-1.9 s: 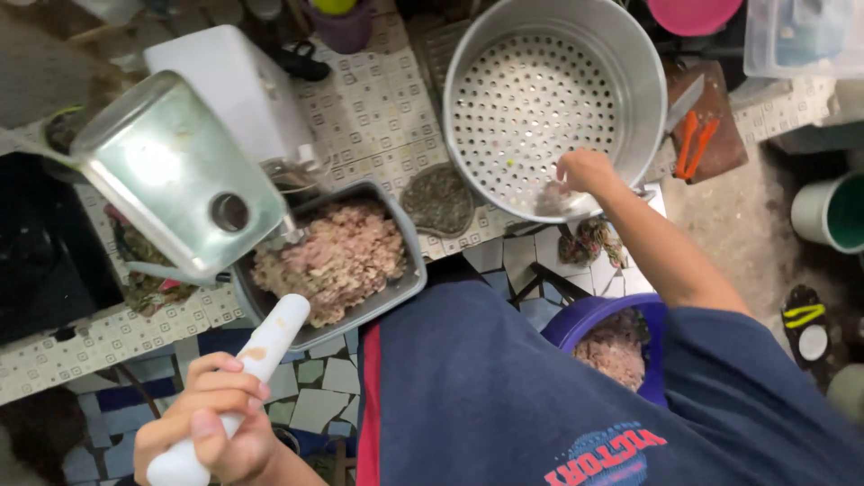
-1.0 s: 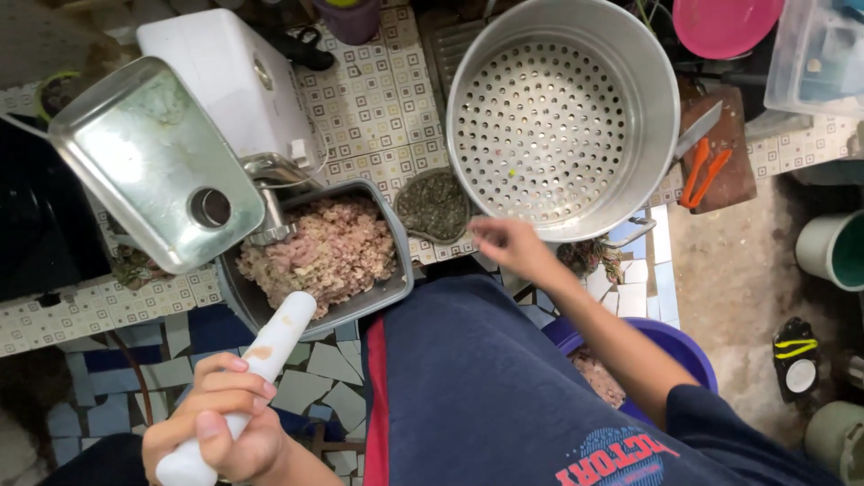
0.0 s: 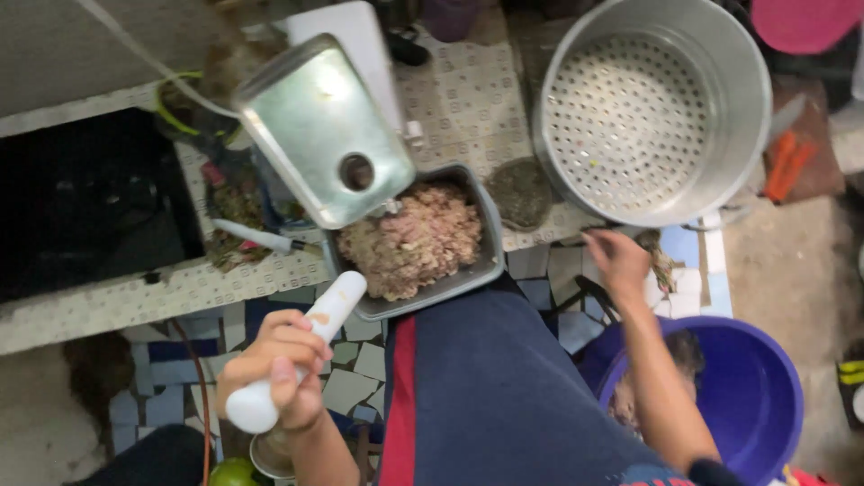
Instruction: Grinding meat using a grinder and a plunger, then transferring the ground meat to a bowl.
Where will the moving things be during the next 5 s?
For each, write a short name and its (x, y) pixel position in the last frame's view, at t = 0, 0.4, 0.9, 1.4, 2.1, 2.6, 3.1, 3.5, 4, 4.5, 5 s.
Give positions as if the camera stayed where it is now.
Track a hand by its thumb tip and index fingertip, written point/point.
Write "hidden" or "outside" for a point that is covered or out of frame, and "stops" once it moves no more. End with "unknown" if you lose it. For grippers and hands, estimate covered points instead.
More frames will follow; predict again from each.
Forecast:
white plastic grinder plunger: (305, 340) (276, 272) (304, 167) (334, 164) (309, 195) (250, 316) (254, 310) (314, 267) (367, 266) (378, 261) (408, 289)
left hand: (281, 354)/(288, 370) (287, 279)/(295, 301) (352, 153)/(319, 136) (370, 158)/(341, 141) (352, 183)/(314, 170) (207, 370)/(207, 351) (199, 349)/(212, 347) (299, 276)/(289, 300) (365, 264)/(352, 283) (386, 275)/(367, 289) (424, 301)/(401, 309)
right hand: (591, 241)/(594, 237) (680, 358)/(711, 360) (650, 192)/(681, 165) (531, 126)/(547, 84) (551, 160)/(571, 117) (527, 183)/(537, 144) (513, 191)/(517, 158) (487, 225)/(486, 202) (501, 277)/(507, 251) (506, 293)/(508, 273) (507, 290)/(512, 275)

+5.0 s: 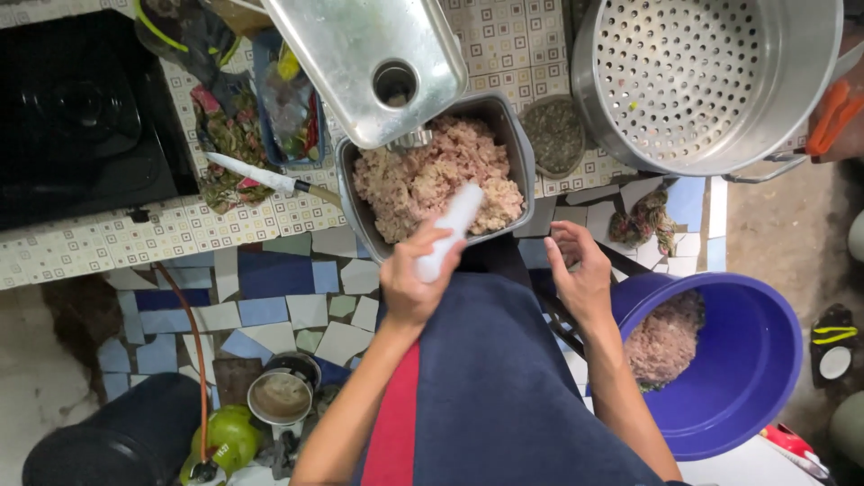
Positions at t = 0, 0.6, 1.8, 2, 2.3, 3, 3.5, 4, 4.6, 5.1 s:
white plastic grinder plunger: (450, 231) (459, 215) (446, 221) (466, 222) (462, 235) (363, 242) (384, 236) (417, 213) (414, 217) (399, 228)
left hand: (467, 245)/(442, 252) (467, 226)/(460, 233) (458, 218)/(458, 207) (483, 224)/(480, 208) (473, 234)/(475, 220) (374, 242)/(369, 228) (395, 237)/(395, 229) (426, 232)/(405, 229) (396, 218)/(387, 223) (389, 230)/(383, 235)
right hand: (547, 239)/(552, 223) (556, 231)/(563, 211) (577, 181)/(575, 155) (572, 192)/(573, 165) (556, 212)/(561, 187) (508, 226)/(513, 206) (509, 174)/(528, 147) (536, 164)/(536, 134) (523, 169)/(516, 143) (546, 160)/(537, 136)

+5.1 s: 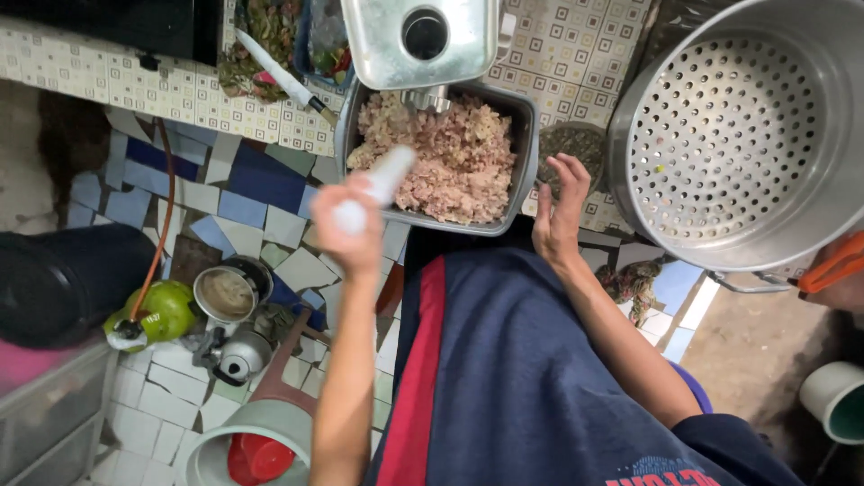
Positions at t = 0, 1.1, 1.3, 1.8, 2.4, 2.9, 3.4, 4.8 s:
white plastic grinder plunger: (377, 186) (445, 198) (416, 183) (457, 195) (437, 171) (416, 182) (429, 220) (200, 32)
left hand: (366, 183)/(358, 186) (452, 200)/(453, 197) (418, 177)/(414, 180) (466, 195)/(475, 180) (429, 149)/(424, 151) (361, 169)/(372, 192) (455, 242)/(428, 246) (79, 95)/(83, 54)
right hand: (547, 186)/(549, 158) (534, 195)/(559, 174) (548, 210)/(574, 190) (542, 232)/(564, 212) (543, 221)/(555, 203) (465, 207)/(464, 177) (479, 197)/(450, 184) (484, 183)/(477, 167)

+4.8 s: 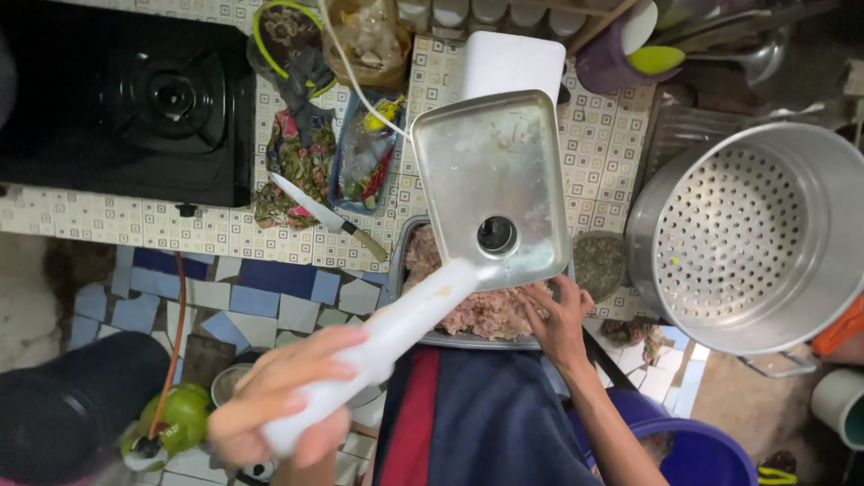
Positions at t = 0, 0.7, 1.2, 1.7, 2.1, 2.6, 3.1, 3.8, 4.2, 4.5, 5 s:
white plastic grinder plunger: (382, 346) (515, 264) (486, 338) (389, 314) (428, 277) (386, 305) (365, 316) (359, 320) (361, 317) (360, 321) (355, 326)
left hand: (315, 446)/(297, 392) (562, 267)/(533, 247) (518, 343)/(485, 331) (373, 300)/(367, 310) (440, 261)/(428, 271) (399, 295)/(383, 304) (369, 300)/(351, 312) (364, 306)/(345, 315) (365, 308)/(346, 315) (366, 310)/(346, 319) (360, 315)/(341, 325)
right hand: (526, 299)/(520, 288) (539, 294)/(537, 292) (523, 303)/(524, 300) (505, 310)/(502, 289) (492, 315)/(496, 291) (466, 303)/(485, 271) (465, 283)/(479, 263) (443, 301)/(480, 264) (446, 311)/(468, 275) (475, 297)/(460, 271) (485, 284)/(448, 254)

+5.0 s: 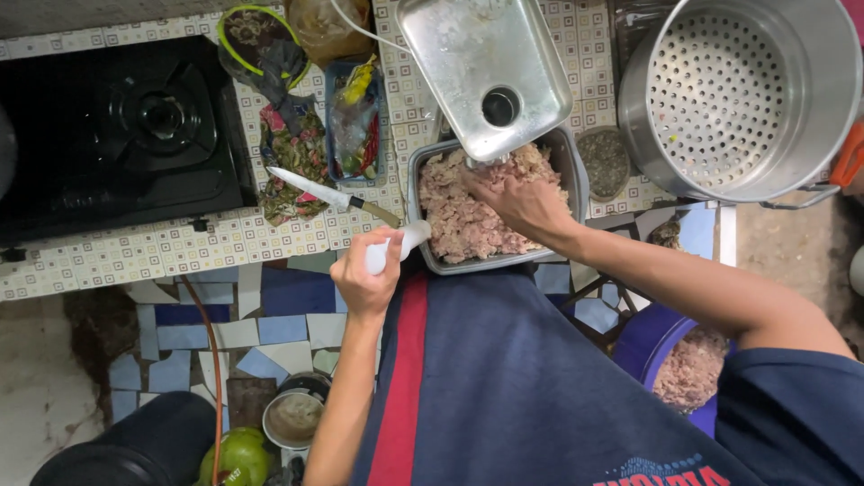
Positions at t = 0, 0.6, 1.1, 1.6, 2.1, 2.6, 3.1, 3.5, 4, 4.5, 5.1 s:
white plastic grinder plunger: (398, 244) (400, 243) (400, 246) (405, 247) (414, 248) (424, 247) (429, 245) (417, 244) (417, 240) (413, 239) (407, 240)
left hand: (400, 231)/(384, 248) (403, 229)/(388, 244) (401, 234)/(387, 248) (406, 232)/(390, 246) (412, 234)/(394, 247) (424, 231)/(406, 244) (430, 229)/(411, 243) (419, 229)/(401, 242) (417, 225)/(400, 239) (413, 225)/(396, 239) (406, 226)/(390, 242)
right hand: (507, 192)/(464, 171) (488, 199)/(496, 183) (483, 189)/(485, 179) (485, 206)/(510, 171) (483, 201)/(499, 178) (479, 201)/(488, 182) (477, 221)/(503, 169) (470, 216)/(487, 179) (479, 214)/(491, 181) (469, 193)/(487, 179) (481, 191)/(493, 183)

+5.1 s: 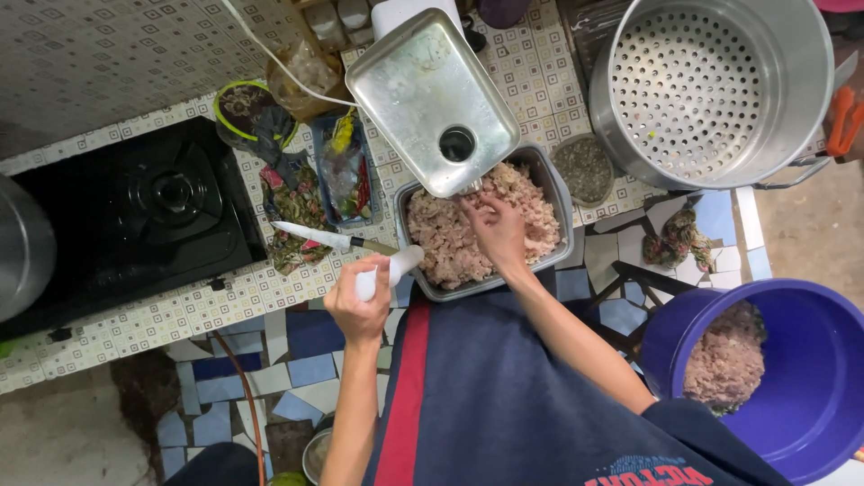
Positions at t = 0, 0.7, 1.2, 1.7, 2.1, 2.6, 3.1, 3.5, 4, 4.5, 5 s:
white plastic grinder plunger: (390, 271) (386, 278) (385, 281) (382, 283) (384, 282) (379, 287) (384, 283) (390, 277) stops
right hand: (460, 213)/(473, 203) (462, 217)/(477, 199) (457, 205)/(469, 196) (454, 235)/(462, 218) (465, 231)/(459, 221) (499, 226)/(464, 211) (463, 229)/(468, 208) (451, 209)/(461, 204) (457, 207)/(456, 207) (457, 213)/(452, 213) (465, 222)/(467, 208)

